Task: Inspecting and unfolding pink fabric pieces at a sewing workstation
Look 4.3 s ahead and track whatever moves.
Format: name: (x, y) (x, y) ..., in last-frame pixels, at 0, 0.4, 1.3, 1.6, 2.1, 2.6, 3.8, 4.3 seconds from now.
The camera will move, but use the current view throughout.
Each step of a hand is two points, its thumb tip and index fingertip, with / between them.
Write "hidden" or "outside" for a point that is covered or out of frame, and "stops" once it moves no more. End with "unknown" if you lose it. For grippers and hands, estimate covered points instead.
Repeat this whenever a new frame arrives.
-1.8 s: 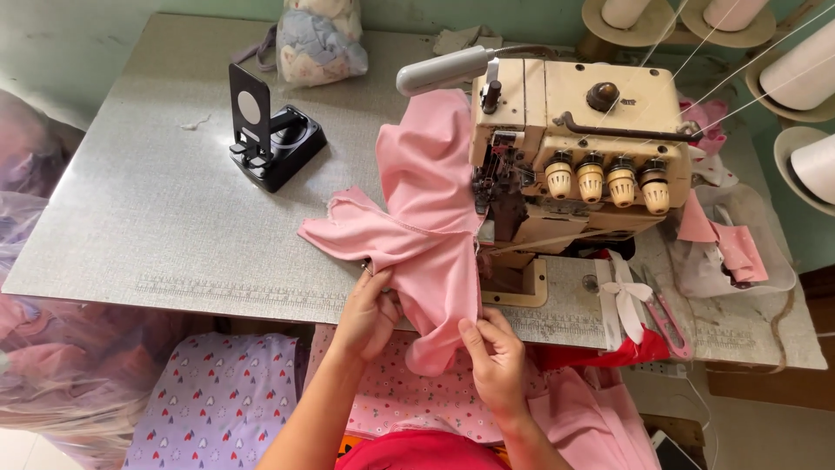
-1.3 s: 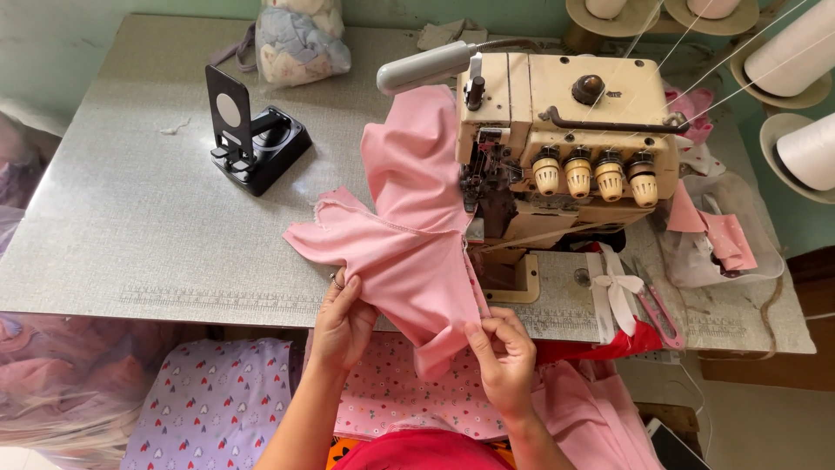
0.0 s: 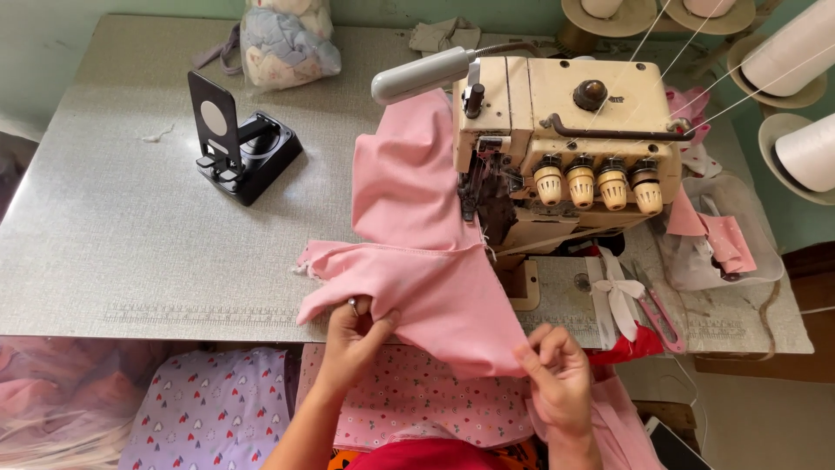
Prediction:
plain pink garment: (415, 245) (421, 228) (409, 214) (412, 224) (412, 238) (414, 247) stops
left hand: (395, 314)/(370, 333) (374, 239)/(341, 244) (437, 351)/(396, 315) (422, 387)/(409, 385) (379, 304)/(378, 320) (378, 307)/(373, 311) (371, 298)/(387, 297) (375, 305)/(391, 292)
right hand: (524, 356)/(544, 369) (471, 330)/(479, 349) (442, 323)/(464, 303) (442, 364)/(444, 345) (438, 394)/(439, 403) (457, 427)/(447, 440) (455, 436)/(453, 449) (452, 449)/(467, 466)

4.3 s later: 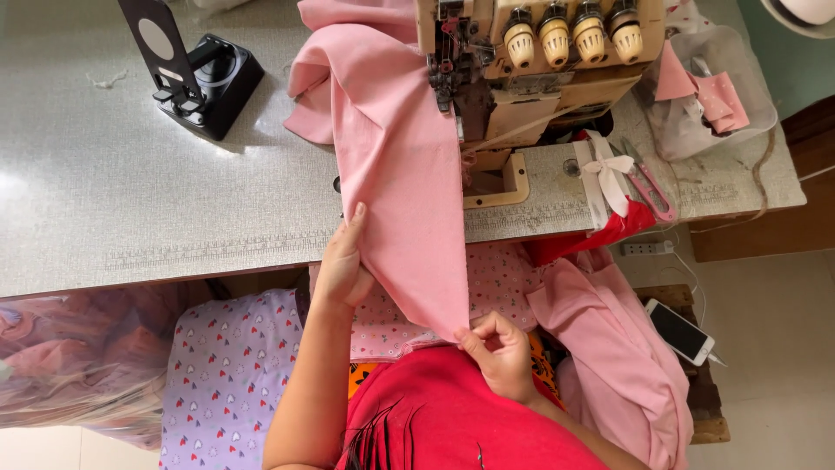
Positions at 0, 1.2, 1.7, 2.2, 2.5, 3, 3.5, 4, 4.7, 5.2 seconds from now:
plain pink garment: (395, 150) (388, 94) (344, 27) (314, 25) (306, 62) (391, 181) (397, 267) (636, 342) hidden hidden
pink patterned fabric pieces: (398, 326) (398, 326) (398, 326) (398, 326) (398, 326) (398, 326) (398, 326) (398, 326) (398, 326) (311, 319)
left hand: (362, 206)/(379, 196) (373, 110)/(357, 64) (383, 55)/(358, 26) (416, 56)/(393, 19) (356, 171)/(365, 123) (345, 187)/(368, 169) (420, 356)/(456, 339) (543, 249)/(548, 250) (346, 309)/(338, 308) (297, 318)/(296, 319)
right hand: (459, 333)/(475, 346) (455, 238)/(450, 222) (440, 137)/(438, 122) (441, 136)/(440, 113) (413, 180)/(418, 134) (595, 232)/(590, 263) (437, 257)/(508, 160) (740, 447)/(747, 439) (438, 307)/(441, 284) (317, 344)/(317, 335)

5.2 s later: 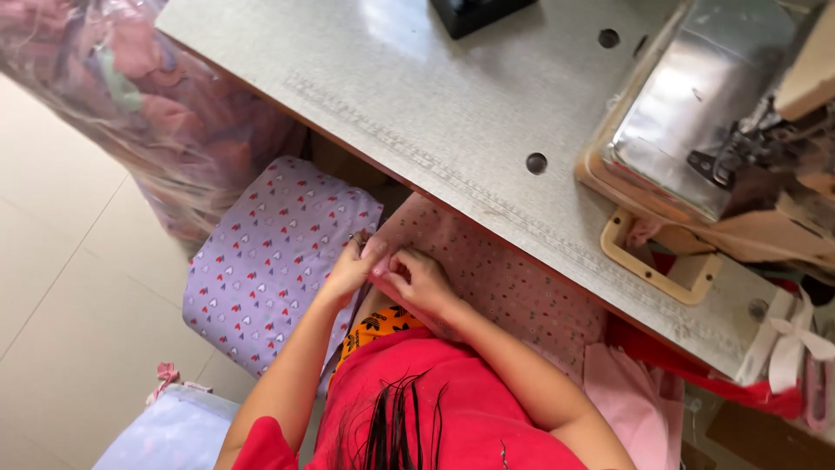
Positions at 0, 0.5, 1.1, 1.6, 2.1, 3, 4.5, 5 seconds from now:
pink patterned fabric pieces: (450, 281) (410, 291) (422, 283) (517, 316) (566, 311) (505, 333) outside (816, 365)
left hand: (385, 242)/(378, 239) (409, 263)/(389, 251) (393, 254)/(396, 238) (427, 258)/(428, 266) (414, 258)/(417, 266) (409, 329)/(416, 327) (595, 278)/(596, 262) outside
right hand: (386, 276)/(391, 269) (402, 259)/(403, 259) (438, 252)/(435, 254) (444, 298)/(454, 275) (595, 363)/(583, 346) outside (587, 292)/(590, 273) (751, 293)/(784, 289)

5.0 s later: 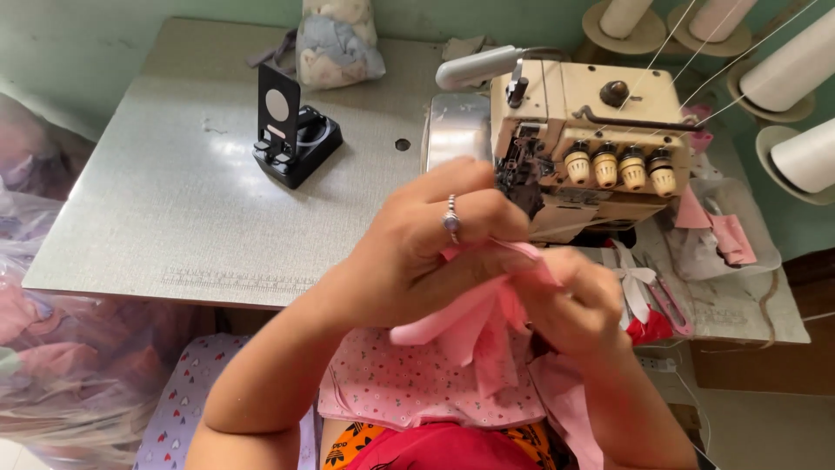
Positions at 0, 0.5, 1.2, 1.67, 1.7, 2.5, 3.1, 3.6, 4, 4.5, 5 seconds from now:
pink patterned fabric pieces: (476, 313) (464, 288) (451, 259) (432, 303) (432, 307) (455, 313) (504, 315) (518, 327) (344, 249) (400, 288) (408, 266)
left hand: (529, 254)/(518, 249) (592, 119)/(551, 126) (399, 46)/(396, 69) (326, 168)/(338, 180) (327, 176)/(338, 188) (355, 232)/(359, 232) (373, 218)/(374, 222) (275, 190)/(286, 194) (383, 85)/(387, 100) (486, 190)/(474, 192) (507, 210)/(501, 195)
right hand: (507, 278)/(518, 267) (466, 303)/(484, 264) (573, 350)/(576, 343) (557, 306)/(561, 301) (555, 305)/(559, 302) (570, 314)/(608, 303) (680, 304)/(738, 308) (717, 339)/(720, 341) (485, 359)/(485, 357) (467, 381)/(471, 383) (487, 380)/(497, 381)

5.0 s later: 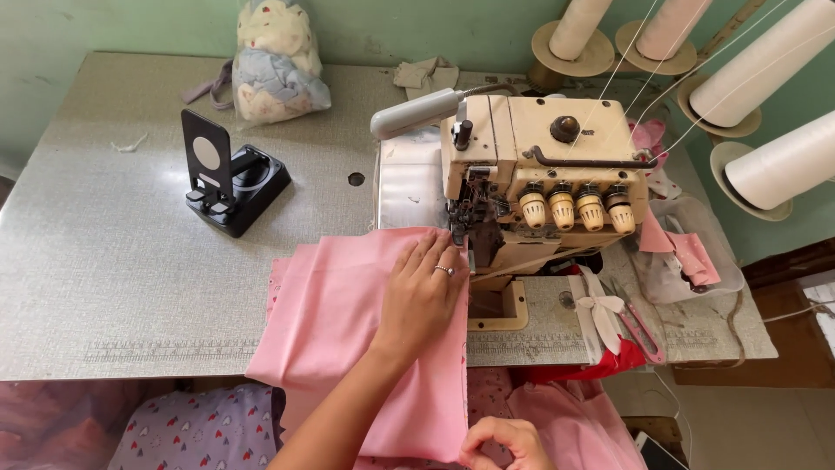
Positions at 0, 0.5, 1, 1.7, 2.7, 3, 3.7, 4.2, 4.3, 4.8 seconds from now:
pink patterned fabric pieces: (359, 333) (376, 323) (388, 284) (382, 264) (418, 357) (525, 351) (515, 352) (518, 361) (518, 366) (499, 405)
left hand: (461, 264)/(455, 248) (468, 273)/(444, 208) (471, 263)/(440, 162) (430, 313)/(445, 304) (500, 344)/(488, 343) (533, 289)/(515, 300) (515, 311)/(491, 321) (515, 328)/(492, 336) (514, 336)/(495, 338) (462, 397)/(459, 367)
right hand: (454, 453)/(464, 453) (456, 439)/(462, 441) (463, 372)/(467, 370) (475, 349)/(470, 338) outside/(487, 461) unknown

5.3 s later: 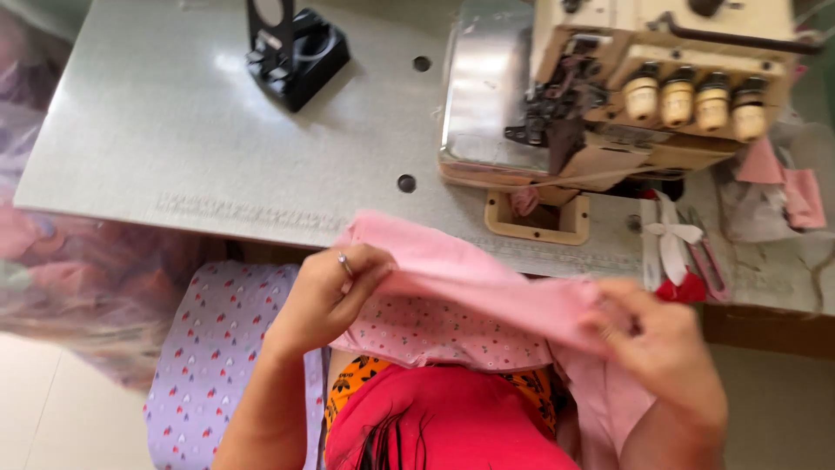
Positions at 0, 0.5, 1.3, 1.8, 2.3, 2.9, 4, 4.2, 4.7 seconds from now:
pink patterned fabric pieces: (470, 281) (421, 341) (421, 343) (426, 344) (426, 340) (462, 306) (391, 221) (391, 220) (424, 195)
left hand: (384, 272)/(389, 272) (371, 301)/(350, 287) (400, 302)/(398, 294) (405, 283)/(408, 278) (421, 292)/(425, 280) (453, 220)/(458, 219) (245, 78)/(263, 87) (248, 91)/(259, 100) (476, 63)/(483, 64)
right hand: (583, 323)/(583, 299) (432, 314)/(427, 299) (404, 290)/(406, 287) (417, 296)/(420, 296) (425, 281)/(428, 284) (477, 294)/(501, 299) (503, 238)/(509, 233) (504, 236)/(519, 229) (507, 283)/(515, 273)

